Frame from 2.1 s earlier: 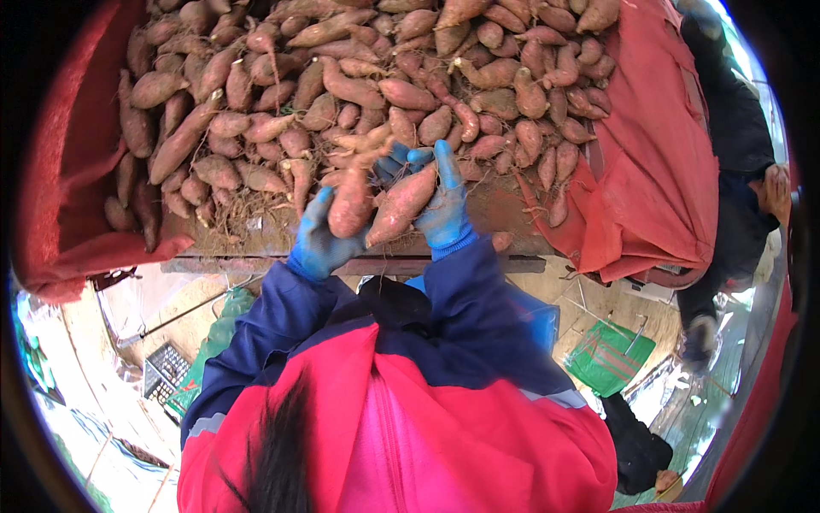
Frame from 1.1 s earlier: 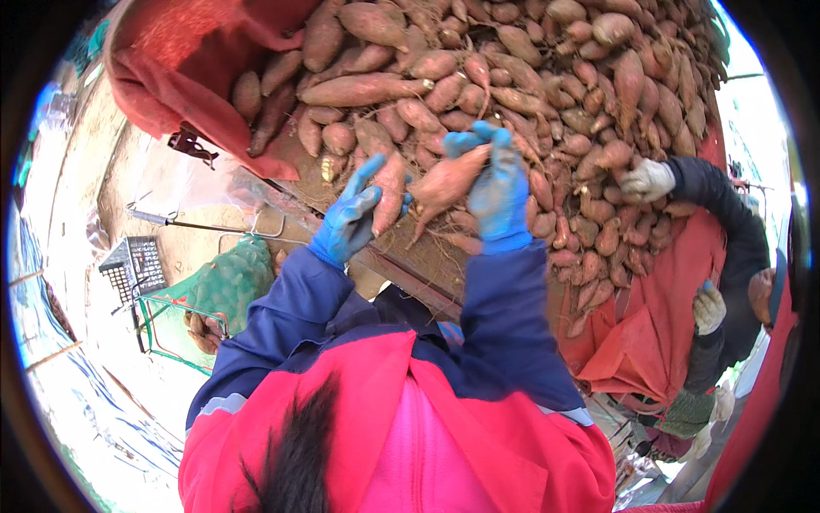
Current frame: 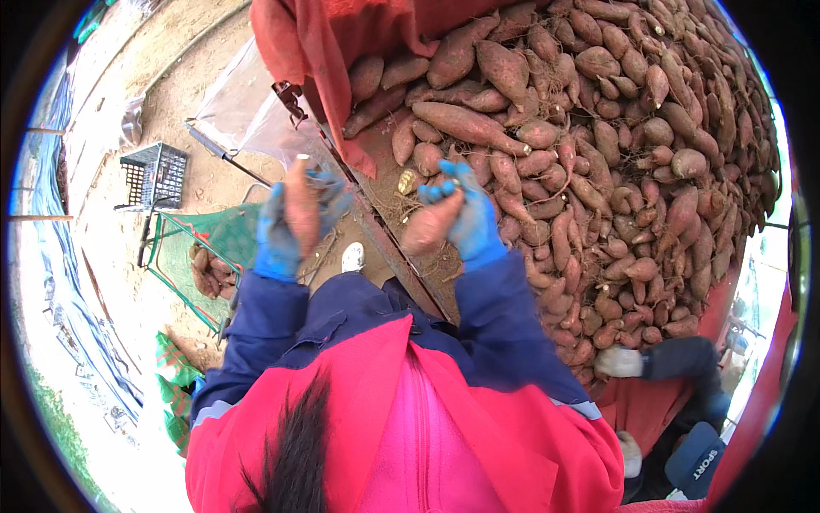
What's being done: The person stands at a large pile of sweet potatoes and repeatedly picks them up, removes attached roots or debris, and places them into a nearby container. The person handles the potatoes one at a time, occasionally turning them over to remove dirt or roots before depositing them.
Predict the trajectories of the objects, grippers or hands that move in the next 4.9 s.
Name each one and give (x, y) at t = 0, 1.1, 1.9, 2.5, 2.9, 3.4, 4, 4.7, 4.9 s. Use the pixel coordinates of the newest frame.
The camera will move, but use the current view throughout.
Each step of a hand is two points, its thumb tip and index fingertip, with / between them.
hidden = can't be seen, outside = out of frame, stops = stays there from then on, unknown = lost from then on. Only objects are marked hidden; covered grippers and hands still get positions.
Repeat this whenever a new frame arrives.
oval sweet potato with thin root: hidden (498, 165) (409, 216) (352, 209) (427, 232) (460, 450) hidden hidden hidden
dusty oblong sweet potato: (450, 185) (450, 185) (440, 180) (383, 213) (422, 254) hidden hidden hidden hidden
round sweet potato: (427, 159) (427, 159) (427, 159) (436, 150) (466, 244) (462, 464) hidden hidden hidden
small pink sweet potato: (513, 387) (513, 387) (513, 387) (513, 387) (513, 387) (513, 387) (487, 339) (542, 296) (532, 317)
small curved orange sweet potato: hidden hidden hidden hidden (536, 274) (536, 274) (536, 274) (517, 269) (512, 286)
left hand: (273, 189)/(310, 170) (310, 211)/(319, 200) (390, 194)/(413, 196) (325, 192)/(366, 184) (428, 209)/(447, 223) (480, 441)/(492, 429) (465, 309)/(464, 312) (471, 321)/(484, 315) (465, 320)/(478, 306)
right hand: (467, 169)/(444, 167) (493, 175)/(510, 161) (435, 188)/(453, 159) (428, 154)/(436, 145) (481, 241)/(465, 221) (457, 452)/(458, 448) (489, 329)/(502, 321) (514, 294)/(530, 284) (509, 313)/(523, 305)

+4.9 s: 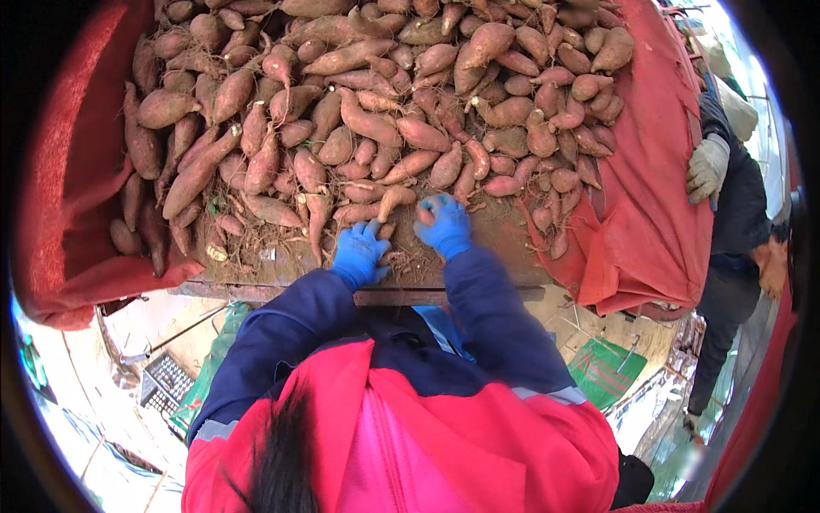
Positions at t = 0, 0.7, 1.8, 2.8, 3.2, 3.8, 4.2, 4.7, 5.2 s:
small pink sweet potato: (425, 214) (338, 301) hidden hidden hidden hidden hidden hidden hidden
slender pink sweet potato: (383, 232) (326, 286) hidden hidden hidden hidden hidden hidden hidden
small curved orange sweet potato: (396, 199) (343, 217) hidden hidden hidden hidden hidden hidden hidden
narrow sweet potato with long tail: (318, 218) (318, 218) (318, 218) (313, 261) (296, 281) (301, 283) (302, 270) (284, 286) (272, 437)
short tapered sweet potato: hidden hidden hidden (313, 244) (305, 258) (311, 260) (298, 250) (279, 277) hidden
plump oval sweet potato: hidden hidden (336, 149) (336, 149) (336, 149) (300, 190) (276, 221) (252, 263) (240, 447)
pointed oblong sweet potato: (272, 210) (272, 210) (272, 210) (272, 210) (272, 210) (272, 210) (272, 210) (246, 237) (197, 446)
left hand: (387, 270)/(385, 248) (299, 274)/(317, 257) (252, 325)/(243, 307) (280, 260)/(300, 229) (259, 273)/(288, 253) (262, 272)/(293, 249) (260, 273)/(283, 241) (240, 277)/(257, 252) (238, 443)/(235, 427)
right hand: (420, 221)/(425, 201) (335, 241)/(334, 236) (355, 199)/(353, 172) (328, 194)/(323, 160) (386, 179)/(388, 139) (307, 179)/(295, 148) (285, 221)/(268, 192) (246, 237)/(250, 226) (203, 449)/(196, 429)

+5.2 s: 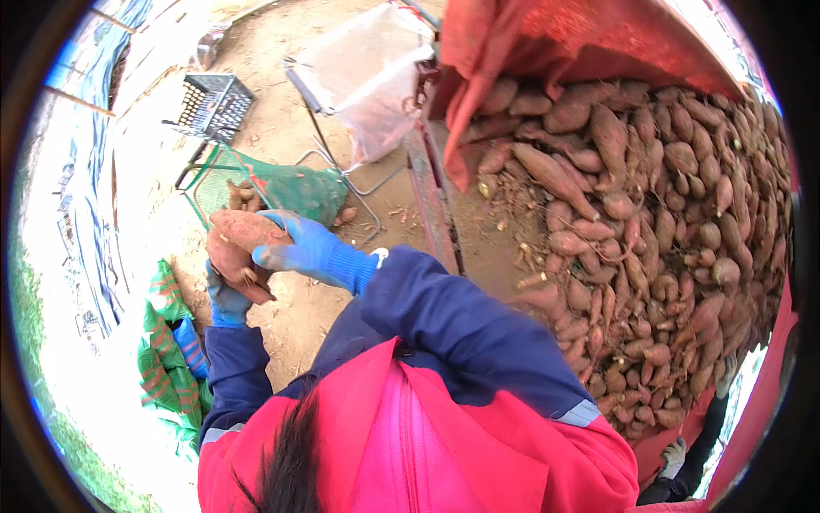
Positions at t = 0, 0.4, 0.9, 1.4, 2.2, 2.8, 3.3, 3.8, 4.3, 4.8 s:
pointed oblong sweet potato: (250, 231) (342, 219) (472, 235) (482, 208) (489, 201) (512, 202) (439, 461) hidden hidden hidden
very long sweet potato with cut tip: (553, 180) (553, 180) (527, 180) (503, 203) (506, 202) (522, 205) (471, 460) hidden hidden hidden
medium pink sweet potato: hidden hidden (592, 229) (592, 229) (567, 210) (550, 250) (423, 480) hidden hidden hidden
large fat sweet potato: (610, 137) (610, 137) (610, 137) (610, 137) (610, 137) (610, 137) (610, 137) (610, 137) (602, 143) (590, 283)
left hand: (229, 251)/(245, 238) (316, 224)/(343, 204) (469, 211)/(484, 222) (480, 194)/(490, 197) (488, 186)/(498, 190) (503, 202)/(507, 215) (454, 470)/(460, 464) (483, 339)/(507, 339) (548, 170)/(559, 155) (580, 127)/(582, 93)
right hand: (267, 254)/(266, 216) (350, 214)/(356, 188) (537, 221)/(549, 210) (613, 198)/(620, 200) (564, 204)/(576, 201) (547, 246)/(561, 233) (431, 470)/(430, 471) (471, 419)/(479, 419) (593, 171)/(617, 163) (587, 284)/(585, 277)

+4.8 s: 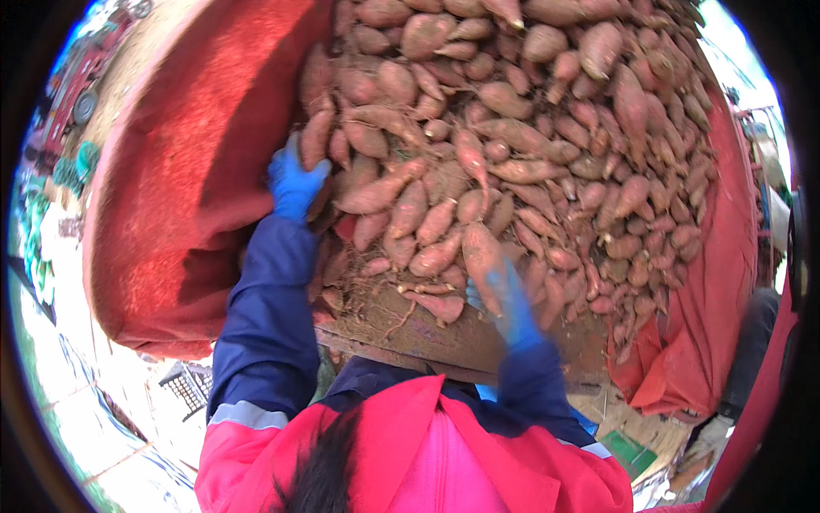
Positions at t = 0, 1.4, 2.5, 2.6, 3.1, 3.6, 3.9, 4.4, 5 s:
large fat sweet potato: (484, 263) (543, 427) hidden hidden hidden hidden hidden hidden hidden
long thick sweet potato: (314, 139) (542, 410) hidden hidden hidden hidden hidden hidden hidden
small red sweet potato with long root: (470, 154) (470, 154) (467, 151) (456, 133) (461, 124) (467, 115) stops
large round brown sweet potato: hidden hidden (444, 181) (444, 181) (441, 195) (438, 211) (443, 235) (446, 236) (461, 232)
teardrop-shaped sweet potato: hidden (307, 235) (307, 235) (307, 235) (307, 235) (307, 235) (307, 235) (307, 235) (339, 201)
left hand: (328, 165)/(298, 136) (542, 396)/(543, 384) (413, 306)/(409, 284) (412, 321)/(408, 300) (409, 328)/(401, 311) (419, 322)/(413, 306) (424, 315)/(421, 307) (432, 301)/(426, 298) (360, 217)/(332, 187)
right hand: (481, 269)/(486, 245) (551, 432)/(555, 425) (473, 173)/(484, 155) (458, 132)/(459, 121) (439, 164)/(446, 152) (444, 228)/(428, 185) (453, 250)/(432, 219) (456, 252)/(436, 223) (371, 228)/(380, 186)

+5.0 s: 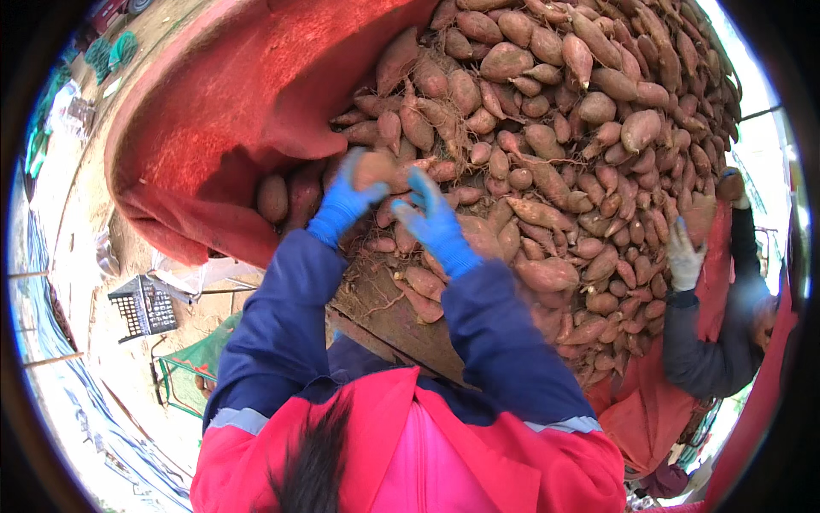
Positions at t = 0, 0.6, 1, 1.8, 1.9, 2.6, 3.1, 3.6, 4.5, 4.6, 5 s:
large round brown sweet potato: (477, 237) (470, 237) (457, 250) (458, 251) (459, 252) (529, 413) (470, 475) hidden hidden hidden hidden
long brown sweet potato: hidden hidden (375, 191) (395, 181) (392, 185) (510, 358) hidden hidden hidden hidden hidden
pointed pink sweet potato: hidden hidden hidden (437, 275) (437, 275) (437, 275) (437, 275) (437, 275) (362, 271) (363, 272) (351, 272)
stubby pink sweet potato: hidden hidden hidden hidden hidden hidden hidden (414, 231) (397, 224) (399, 220) (384, 265)
dusty oval sweet potato: hidden (484, 207) (484, 207) (484, 207) (484, 207) (484, 207) (484, 207) (484, 207) (484, 207) (484, 207) (458, 201)
left hand: (391, 191)/(372, 156) (388, 169)/(369, 167) (364, 177)/(367, 169) (388, 159)/(400, 163) (378, 168)/(385, 165) (526, 359)/(534, 332) (493, 445)/(507, 433) (394, 255)/(405, 229) (349, 244)/(371, 249) (346, 245)/(370, 248) (334, 247)/(362, 235)
right hand: (399, 204)/(418, 172) (474, 256)/(489, 231) (455, 247)/(470, 229) (465, 231)/(474, 226) (471, 236)/(477, 230) (537, 420)/(541, 392) (477, 478)/(485, 477) (469, 288)/(479, 269) (393, 242)/(394, 216) (392, 239)/(393, 215) (426, 221)/(440, 205)

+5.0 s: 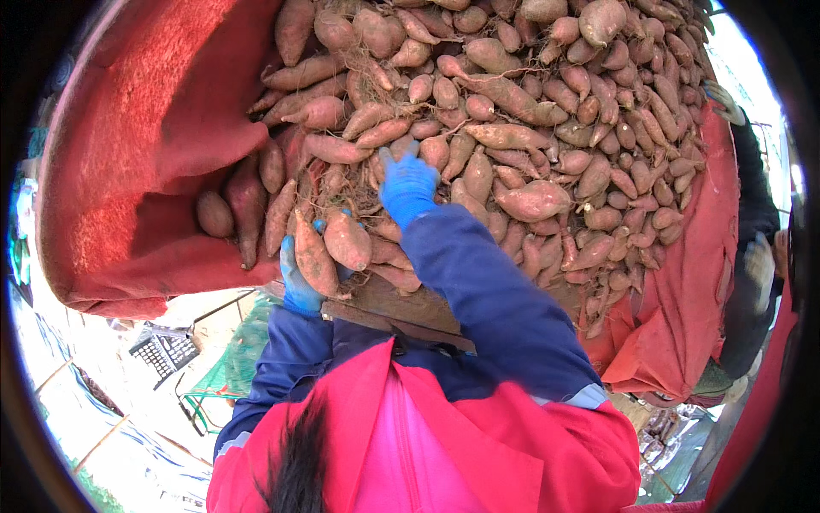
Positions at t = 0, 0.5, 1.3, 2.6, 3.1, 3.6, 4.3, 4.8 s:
pointed pink sweet potato: (314, 259) (336, 253) (373, 242) hidden hidden hidden hidden hidden
stubby pink sweet potato: (347, 240) (334, 248) (409, 246) hidden hidden hidden hidden hidden
dusty oval sweet potato: (402, 149) (326, 210) (408, 207) hidden hidden hidden hidden hidden
reddish tapered sweet potato: (434, 153) (434, 153) (445, 223) hidden hidden hidden hidden hidden
knobby tapered sweet potato: hidden hidden hidden hidden (396, 223) (352, 220) (456, 278) (506, 415)
brown oblong sweet potato: (478, 176) (478, 176) (478, 176) (478, 176) (476, 171) (400, 216) (501, 318) hidden
short red sweet potato: hidden hidden hidden hidden (422, 195) (422, 195) (515, 280) hidden
left hand: (291, 239)/(315, 216) (307, 225)/(340, 206) (347, 197)/(378, 191) (390, 190)/(394, 174) (378, 207)/(407, 209) (384, 193)/(374, 170) (456, 254)/(472, 262) (525, 384)/(533, 372)
right hand: (382, 177)/(394, 156) (343, 241)/(340, 202) (462, 212)/(460, 170) (465, 238)/(479, 214) (447, 193)/(478, 170) (442, 178)/(445, 169) (515, 293)/(502, 263) (527, 424)/(529, 426)

